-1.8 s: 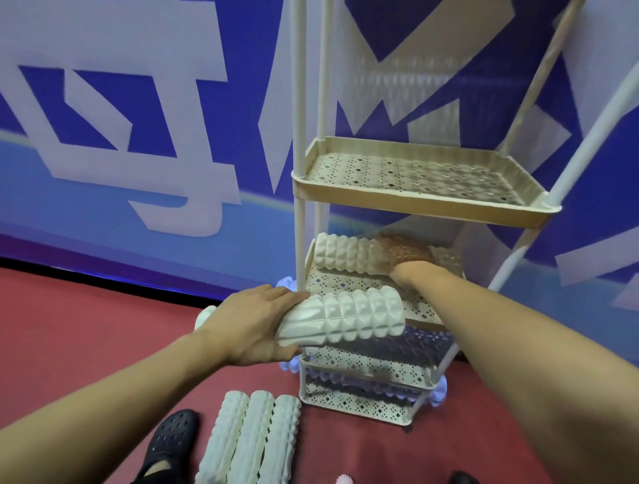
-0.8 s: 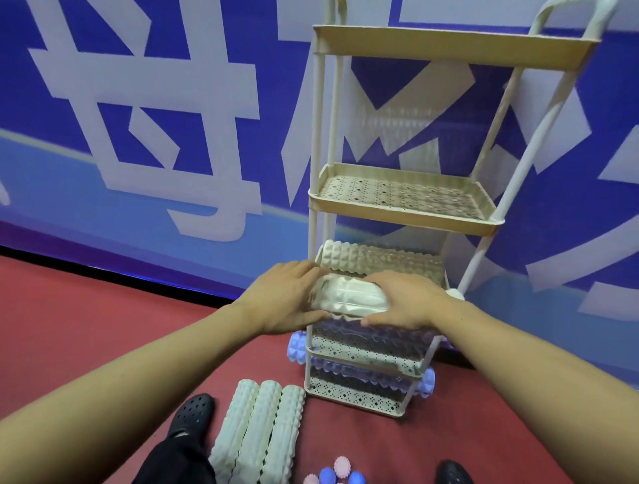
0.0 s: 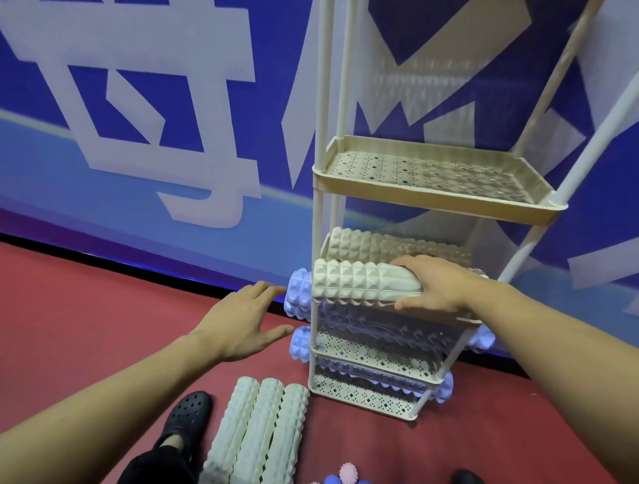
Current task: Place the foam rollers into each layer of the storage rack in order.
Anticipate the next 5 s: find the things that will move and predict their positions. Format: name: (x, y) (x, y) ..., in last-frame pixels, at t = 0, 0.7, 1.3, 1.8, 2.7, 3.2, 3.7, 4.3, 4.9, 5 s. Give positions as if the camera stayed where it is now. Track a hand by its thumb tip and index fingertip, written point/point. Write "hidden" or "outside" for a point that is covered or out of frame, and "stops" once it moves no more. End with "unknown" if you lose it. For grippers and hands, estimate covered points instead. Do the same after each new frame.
white foam roller: (230, 431) (230, 431) (230, 431) (230, 431) (228, 433) (206, 391) (209, 375) (355, 367) (425, 263) (419, 256)
left hand: (293, 325)/(286, 288) (338, 305)/(325, 251) (323, 342)/(315, 289) (293, 359)/(284, 313) (237, 446)/(215, 441) (215, 403)/(201, 389) (209, 409)/(215, 355) (346, 405)/(349, 317) (328, 307)/(315, 249) (323, 307)/(311, 253)
right hand: (394, 306)/(388, 265) (397, 297)/(409, 270) (385, 283)/(401, 272) (329, 339)/(330, 319) (277, 442)/(278, 413) (268, 415)/(268, 385) (226, 410)/(239, 343) (349, 408)/(352, 313) (407, 284)/(431, 244) (399, 271)/(427, 243)

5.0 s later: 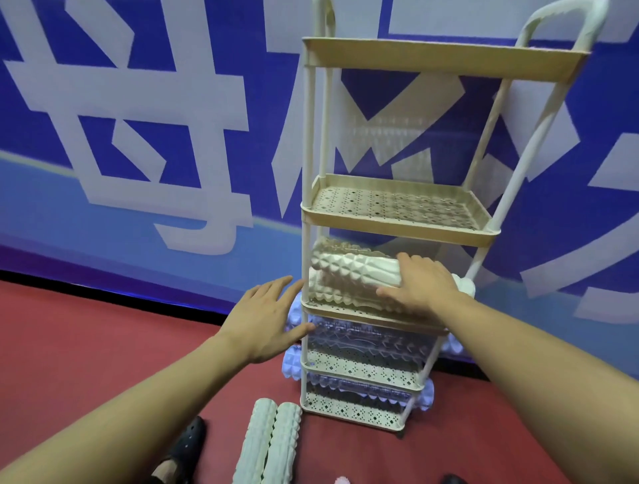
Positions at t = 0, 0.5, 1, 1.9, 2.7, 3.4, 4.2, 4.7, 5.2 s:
white foam roller: (391, 274) (380, 259) stops
white foam roller: (255, 445) (255, 445) (255, 445) (251, 462) (285, 392) (400, 216) (400, 192) (396, 199) (396, 191)
left hand: (314, 320)/(301, 276) (308, 335)/(293, 296) (294, 374)/(280, 340) (261, 466)/(241, 468) (268, 426)/(277, 376) (389, 230)/(380, 174) (363, 197)/(369, 161) (359, 212)/(353, 186) (331, 250)/(323, 226)
right hand: (376, 288)/(399, 263) (386, 274)/(389, 256) (338, 369)/(340, 344) (283, 473)/(291, 449) (274, 428)/(284, 367) (394, 242)/(404, 177) (401, 202)/(413, 178) (406, 195)/(400, 166) (369, 227)/(369, 204)

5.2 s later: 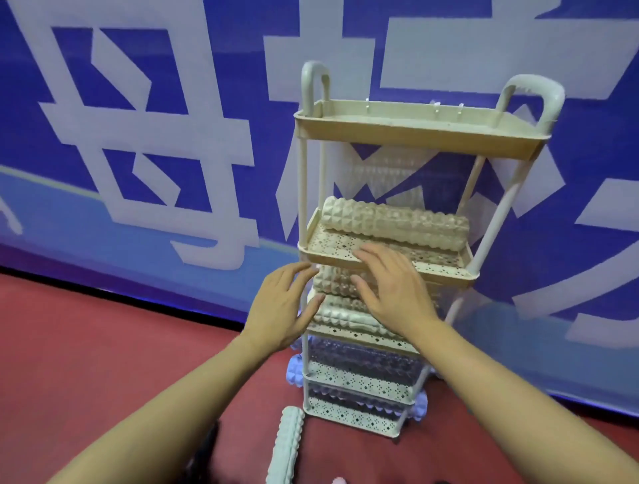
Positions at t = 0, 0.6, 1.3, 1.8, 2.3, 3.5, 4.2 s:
white foam roller: (286, 447) (286, 447) (286, 463) (243, 463) (263, 427) (416, 249) (390, 242)
left hand: (321, 294)/(316, 270) (279, 448)/(260, 439) outside outside/(223, 474) (230, 470)/(228, 416) (361, 266)/(357, 209) (344, 255)/(336, 217)
right hand: (354, 276)/(356, 252) (300, 451)/(305, 423) (306, 479)/(310, 459) (292, 460)/(296, 428) (300, 438)/(307, 392) (410, 275)/(441, 232) (389, 253)/(407, 222)

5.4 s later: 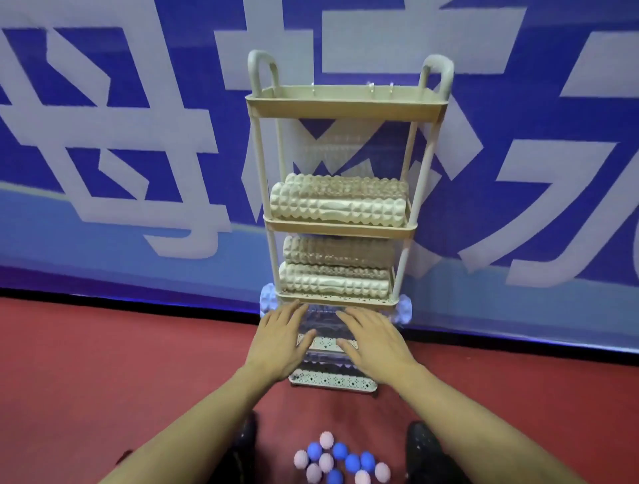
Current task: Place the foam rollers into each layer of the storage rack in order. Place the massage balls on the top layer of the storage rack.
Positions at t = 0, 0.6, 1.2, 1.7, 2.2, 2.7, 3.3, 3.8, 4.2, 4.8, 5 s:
blue and pink spiky massage balls: (309, 455) (309, 455) (311, 453) (310, 455) (299, 401) (284, 316) (321, 94) (334, 91) stops
pair of blue spiky massage balls: (345, 456) (345, 456) (339, 450) (338, 450) (330, 402) (325, 317) (358, 84) (361, 92) (366, 89) stops
left hand: (315, 329)/(306, 307) (312, 442)/(303, 421) (315, 457)/(310, 442) (316, 456)/(309, 447) (310, 401)/(297, 398) (295, 323)/(285, 310) (330, 104)/(319, 78) (338, 86)/(332, 81) (335, 84)/(323, 56) (326, 364)/(319, 345) (323, 412)/(316, 397)
right hand: (338, 340)/(339, 314) (348, 451)/(353, 427) (334, 459)/(340, 448) (334, 455)/(339, 446) (325, 406)/(330, 393) (321, 322)/(327, 300) (355, 97)/(360, 63) (366, 89)/(365, 80) (361, 105)/(371, 65) (346, 375)/(350, 358) (354, 424)/(360, 402)

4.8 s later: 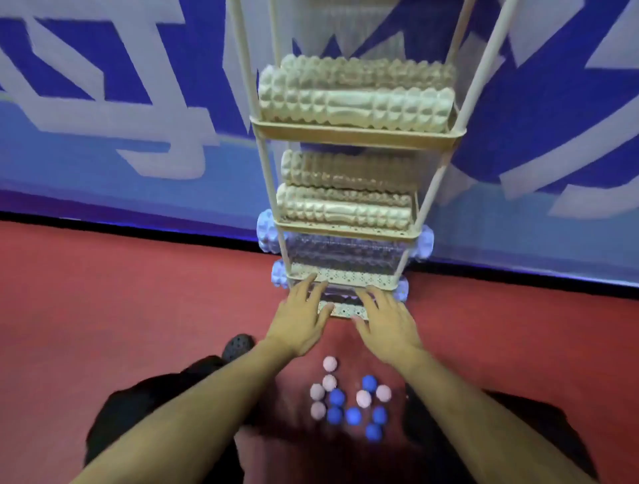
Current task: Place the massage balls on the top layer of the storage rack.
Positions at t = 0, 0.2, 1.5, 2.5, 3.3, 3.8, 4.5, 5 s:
pair of pink spiky massage balls: (323, 387) (323, 387) (329, 377) (300, 155) outside outside outside outside
blue and pink spiky massage balls: (376, 388) (376, 388) (371, 378) (388, 139) outside outside outside outside
left hand: (332, 304)/(325, 282) (328, 348)/(321, 331) (334, 376)/(327, 369) (304, 120)/(299, 160) outside outside (335, 34)/outside (322, 355)/(303, 326)
right hand: (355, 316)/(360, 296) (360, 359)/(367, 338) (367, 376)/(375, 378) (368, 133)/(384, 127) outside outside (384, 36)/outside (350, 372)/(356, 330)

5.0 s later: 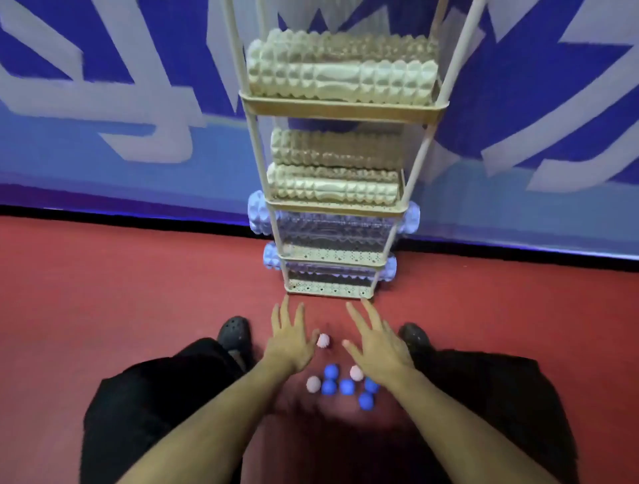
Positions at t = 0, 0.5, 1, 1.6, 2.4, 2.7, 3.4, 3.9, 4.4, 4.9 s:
handful of blue and pink spiky balls: (326, 380) (326, 380) (332, 380) (324, 353) (298, 134) outside outside outside outside outside
handful of blue and pink spiky balls: (357, 381) (357, 381) (353, 386) (355, 362) (369, 147) outside outside outside outside outside
left hand: (318, 326)/(299, 301) (324, 376)/(315, 364) (338, 378)/(328, 367) (334, 350)/(322, 355) (321, 135)/(297, 137) outside outside outside outside outside
right hand: (345, 339)/(350, 301) (351, 383)/(362, 361) (345, 398)/(347, 379) (342, 370)/(350, 359) (347, 164)/(361, 142) outside outside outside outside outside

